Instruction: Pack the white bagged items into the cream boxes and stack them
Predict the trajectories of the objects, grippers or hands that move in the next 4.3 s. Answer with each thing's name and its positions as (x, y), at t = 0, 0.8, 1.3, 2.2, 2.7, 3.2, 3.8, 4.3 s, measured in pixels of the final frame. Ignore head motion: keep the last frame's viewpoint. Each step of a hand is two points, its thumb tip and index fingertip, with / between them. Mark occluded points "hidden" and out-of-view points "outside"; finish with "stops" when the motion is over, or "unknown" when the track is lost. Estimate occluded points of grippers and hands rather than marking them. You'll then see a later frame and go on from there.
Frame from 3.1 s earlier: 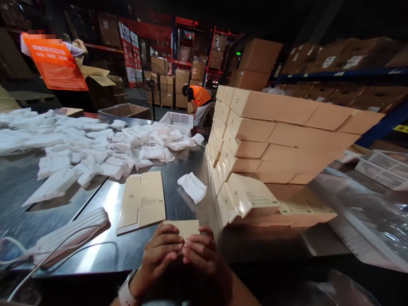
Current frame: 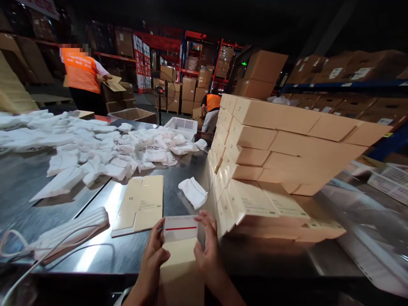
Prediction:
cream cardboard box: (181, 263) (179, 267) (182, 273) (181, 275) (175, 271) (176, 278) (173, 290) (174, 290)
left hand: (167, 249)/(165, 220) (179, 262)/(174, 231) (173, 270)/(174, 237) (173, 273)/(171, 241) (162, 256)/(156, 222) (166, 288)/(174, 261) (162, 274)/(160, 263) (174, 272)/(178, 268)
right hand: (197, 237)/(194, 219) (181, 234)/(170, 231) (182, 231)/(173, 241) (176, 235)/(171, 247) unknown

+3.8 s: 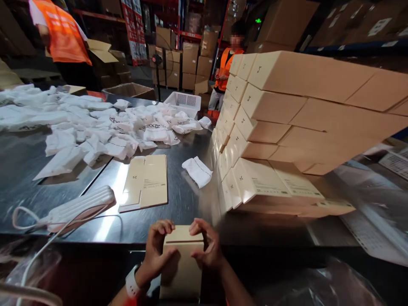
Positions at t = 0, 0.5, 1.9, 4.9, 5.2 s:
cream cardboard box: (182, 259) (183, 259) (181, 265) (193, 246) (191, 242)
left hand: (171, 246)/(168, 236) (182, 245)/(186, 241) (167, 269)/(177, 249) (184, 235)/(181, 204) (188, 235)/(184, 205)
right hand: (193, 257)/(195, 217) (189, 255)/(185, 236) (189, 186)/(194, 175) (187, 217)/(176, 211) (184, 221)/(175, 215)

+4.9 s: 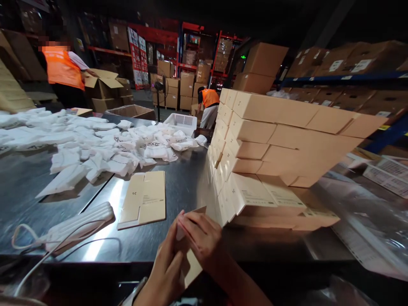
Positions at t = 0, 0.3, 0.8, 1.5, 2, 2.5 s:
cream cardboard box: (190, 255) (188, 252) (190, 244) (185, 241) stops
left hand: (181, 247)/(179, 217) (185, 247)/(182, 218) (176, 233)/(176, 211) (174, 234)/(176, 227) (175, 268)/(186, 242) (183, 262)/(190, 245)
right hand: (185, 225)/(175, 219) (182, 229)/(174, 224) (252, 225)/(246, 226) (201, 233)/(206, 207) (192, 276)/(192, 243) (190, 265)/(187, 252)

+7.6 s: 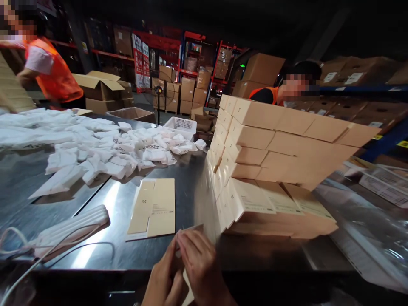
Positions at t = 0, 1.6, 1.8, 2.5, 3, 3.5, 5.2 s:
cream cardboard box: (186, 268) (181, 275) (179, 280) (176, 280) (175, 273) (176, 275) hidden
left hand: (177, 264)/(179, 235) (166, 265)/(173, 255) (170, 270)/(172, 257) (169, 269)/(170, 255) (173, 267)/(175, 265) (171, 266)/(176, 265) unknown

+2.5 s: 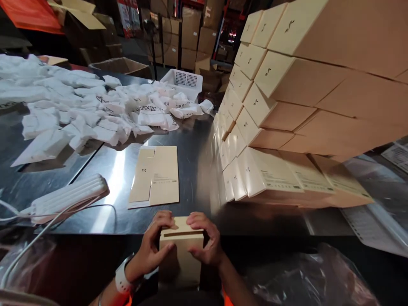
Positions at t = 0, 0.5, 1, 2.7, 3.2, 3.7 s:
cream cardboard box: (181, 252) (181, 246) (182, 248) hidden hidden (136, 177)
white bagged item: hidden hidden hidden (190, 117) (201, 163) (192, 199)
left hand: (174, 241)/(174, 228) (178, 240)/(180, 238) (175, 241)/(181, 238) unknown
right hand: (188, 256)/(189, 229) (186, 251)/(188, 235) (189, 249)/(188, 240) (180, 125)/(182, 121) (194, 181)/(187, 175) (200, 187)/(203, 184)

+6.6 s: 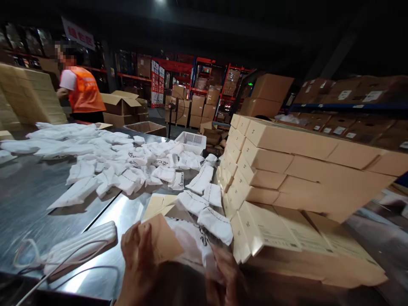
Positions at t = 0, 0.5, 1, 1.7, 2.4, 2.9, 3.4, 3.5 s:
cream cardboard box: (161, 240) (176, 252) (195, 266) (198, 276) (202, 282) (196, 273) (196, 275) (196, 277)
right hand: (208, 269)/(210, 255) (206, 302)/(209, 269) (210, 267)/(208, 245) (195, 256)/(185, 249) (239, 264)/(230, 269) unknown

